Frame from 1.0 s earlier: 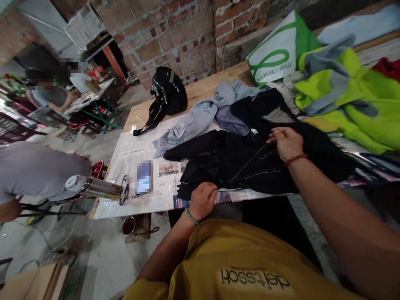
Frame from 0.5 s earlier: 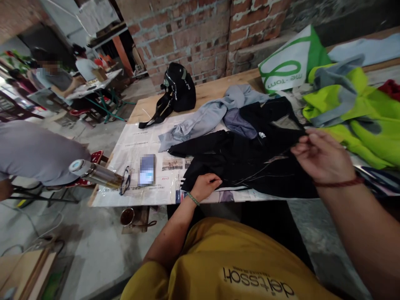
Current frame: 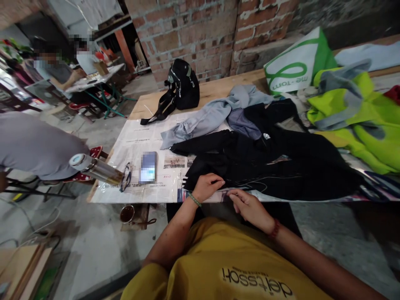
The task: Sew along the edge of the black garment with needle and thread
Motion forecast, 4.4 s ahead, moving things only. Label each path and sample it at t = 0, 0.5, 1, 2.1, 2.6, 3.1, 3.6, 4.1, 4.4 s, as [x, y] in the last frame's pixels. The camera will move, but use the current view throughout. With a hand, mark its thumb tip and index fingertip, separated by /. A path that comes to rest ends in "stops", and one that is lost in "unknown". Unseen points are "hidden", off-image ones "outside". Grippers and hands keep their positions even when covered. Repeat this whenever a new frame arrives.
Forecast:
sewing needle with white thread: [227, 193] [227, 188] [227, 188] [229, 190] [228, 183] [227, 180] stops
right hand: [229, 195]/[226, 197] [229, 190]/[228, 195] [230, 189]/[229, 195] [231, 191]/[231, 198] [243, 200]/[239, 201] [228, 180]/[225, 183] [230, 181]/[226, 183] [233, 176]/[231, 179] [230, 181]/[228, 183]

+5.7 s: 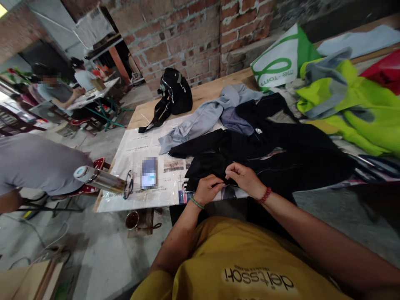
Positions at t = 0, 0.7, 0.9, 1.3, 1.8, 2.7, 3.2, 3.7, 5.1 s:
sewing needle with white thread: [226, 172] [238, 151] [253, 142] [270, 134] [278, 131] [223, 182] [220, 181] [219, 178] [222, 196]
left hand: [226, 185]/[226, 186] [224, 184]/[226, 185] [224, 184]/[226, 185] [224, 185]/[226, 185] [223, 184]/[225, 184] [215, 189]/[219, 189] [216, 190]/[219, 189] [217, 190]/[220, 189] [216, 187]/[216, 188]
right hand: [227, 170]/[229, 172] [240, 153]/[237, 152] [255, 148]/[248, 143] [275, 137]/[269, 133] [281, 132]/[277, 129] [232, 181]/[222, 184] [229, 182]/[218, 184] [218, 178]/[220, 183] [220, 196]/[225, 205]

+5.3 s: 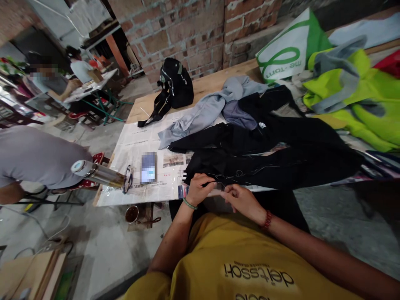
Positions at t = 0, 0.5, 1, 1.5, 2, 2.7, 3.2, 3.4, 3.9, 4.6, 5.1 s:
sewing needle with white thread: [222, 191] [220, 188] [221, 187] [216, 181] [216, 179] [214, 178] [213, 178] [215, 178] [215, 177] [232, 144] [254, 124]
right hand: [221, 192]/[224, 194] [222, 188]/[224, 199] [225, 190]/[222, 196] [219, 181]/[216, 183] [218, 179]/[216, 182] [216, 178]/[215, 181] [216, 178]/[215, 178] [217, 179]/[216, 181] [218, 176]/[217, 180] [235, 141]/[236, 142] [258, 123]/[257, 123]

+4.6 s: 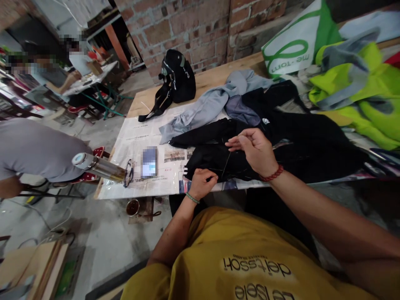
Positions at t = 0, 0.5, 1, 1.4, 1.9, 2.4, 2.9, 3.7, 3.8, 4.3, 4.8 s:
sewing needle with white thread: [236, 138] [260, 119] [268, 119] [278, 130] [292, 120] [217, 183] [216, 178] [217, 179] [216, 179] [216, 173] [218, 173]
left hand: [217, 176]/[218, 180] [216, 176]/[217, 180] [217, 178]/[218, 179] [217, 184]/[218, 177] [207, 171]/[208, 170] [209, 172]/[210, 171] [210, 173]/[212, 173] [215, 179]/[218, 178] [214, 177]/[217, 176] stops
right hand: [239, 136]/[240, 137] [265, 117]/[263, 117] [272, 117]/[273, 118] [277, 129]/[280, 128] [289, 122]/[291, 123] [218, 186]/[219, 190] [217, 181]/[217, 185] [219, 178]/[219, 183] [217, 181]/[217, 180] [232, 163]/[228, 164] [219, 171]/[220, 176]

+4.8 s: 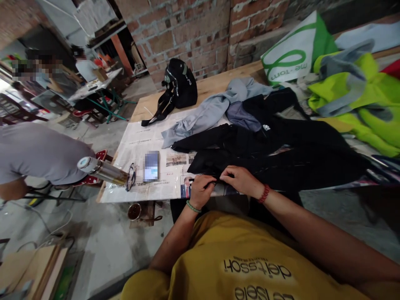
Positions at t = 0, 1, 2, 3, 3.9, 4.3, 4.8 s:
sewing needle with white thread: [219, 178] [218, 178] [223, 165] [256, 132] [252, 159] [236, 165] [227, 179]
left hand: [212, 182]/[217, 180] [213, 183]/[217, 180] [217, 186]/[221, 186] [218, 185]/[220, 184] [225, 185]/[225, 186] stops
right hand: [221, 176]/[222, 181] [219, 177]/[217, 181] [224, 164]/[224, 167] [259, 132]/[255, 130] [255, 162]/[250, 159] [243, 167]/[234, 167] [234, 179]/[227, 182]

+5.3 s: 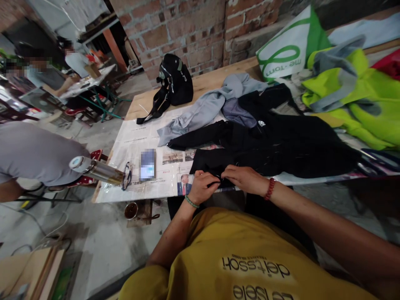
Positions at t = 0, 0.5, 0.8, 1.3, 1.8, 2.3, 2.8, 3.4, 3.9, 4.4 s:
sewing needle with white thread: [221, 176] [218, 175] [218, 171] [217, 172] [235, 168] [219, 184] stops
left hand: [219, 182]/[220, 182] [218, 182]/[221, 183] [218, 181]/[220, 182] [217, 181]/[218, 181] [215, 178]/[215, 179] [220, 183]/[219, 184] [222, 186]/[221, 186] [219, 181]/[220, 181] [219, 182]/[220, 182] [212, 174]/[212, 176]
right hand: [227, 177]/[220, 180] [219, 175]/[214, 171] [218, 168]/[219, 173] [215, 172]/[220, 179] [234, 169]/[240, 180] [219, 187]/[218, 191] [219, 186]/[222, 192] [223, 191]/[223, 195] [219, 185]/[223, 191] [218, 186]/[219, 191]

